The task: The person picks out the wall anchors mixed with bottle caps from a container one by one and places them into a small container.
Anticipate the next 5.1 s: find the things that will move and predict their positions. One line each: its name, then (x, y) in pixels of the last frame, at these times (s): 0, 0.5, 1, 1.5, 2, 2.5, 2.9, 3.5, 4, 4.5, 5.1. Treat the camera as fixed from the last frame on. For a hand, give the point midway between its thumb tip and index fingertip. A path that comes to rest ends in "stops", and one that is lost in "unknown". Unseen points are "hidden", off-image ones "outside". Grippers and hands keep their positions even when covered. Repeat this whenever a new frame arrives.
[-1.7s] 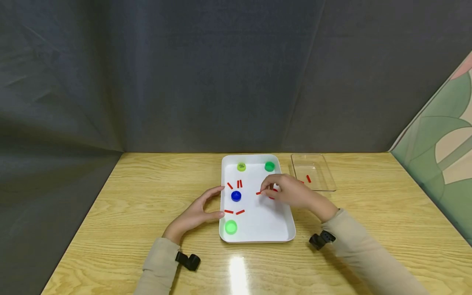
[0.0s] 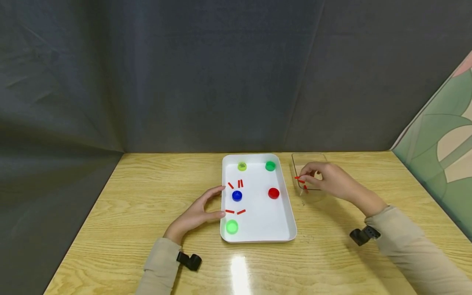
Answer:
right hand: (306, 179) (311, 180) (311, 184) (309, 184) (304, 185) (294, 190) (285, 194) (267, 204) (257, 211) (251, 212) (247, 213)

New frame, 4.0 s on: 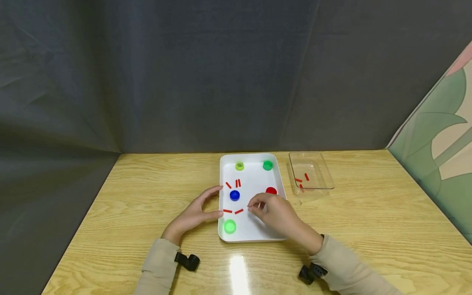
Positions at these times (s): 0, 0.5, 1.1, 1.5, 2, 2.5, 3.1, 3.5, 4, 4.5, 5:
red wall anchor: (239, 211) (239, 211) (239, 211) (239, 212) (238, 214) (240, 213) (245, 208) (254, 202) (267, 197) (278, 193) (288, 188)
right hand: (255, 210) (249, 211) (245, 212) (245, 215) (244, 216) (247, 215) (252, 211) (262, 205) (275, 200) (285, 196) (295, 190)

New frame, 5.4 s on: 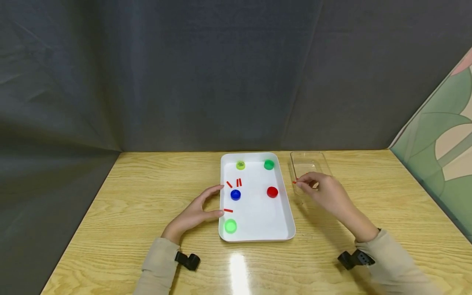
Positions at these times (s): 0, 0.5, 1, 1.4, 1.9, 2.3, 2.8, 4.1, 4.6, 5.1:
red wall anchor: (296, 181) (302, 174) (305, 169) (303, 165) (299, 164) (298, 165) (301, 173) (312, 170) stops
right hand: (302, 185) (309, 177) (312, 171) (310, 167) (306, 165) (304, 166) (305, 166) (304, 168) (298, 173) (282, 180)

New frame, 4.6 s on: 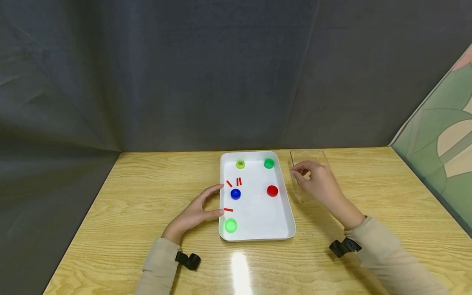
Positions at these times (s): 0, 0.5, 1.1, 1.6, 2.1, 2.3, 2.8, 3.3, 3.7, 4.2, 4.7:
right hand: (298, 172) (282, 178) (259, 185) (247, 191) (240, 199) (239, 201) (237, 206) (234, 211) stops

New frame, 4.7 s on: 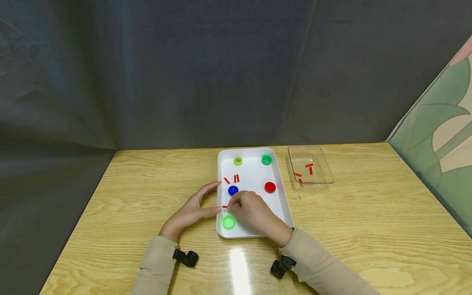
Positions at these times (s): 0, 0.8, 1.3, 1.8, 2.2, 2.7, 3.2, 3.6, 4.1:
red wall anchor: (226, 207) (232, 201) (241, 198) (252, 194) (263, 190) (275, 184) (284, 178) (291, 172) hidden
right hand: (235, 209) (241, 203) (249, 201) (262, 197) (271, 193) (285, 187) (294, 181) (300, 175) unknown

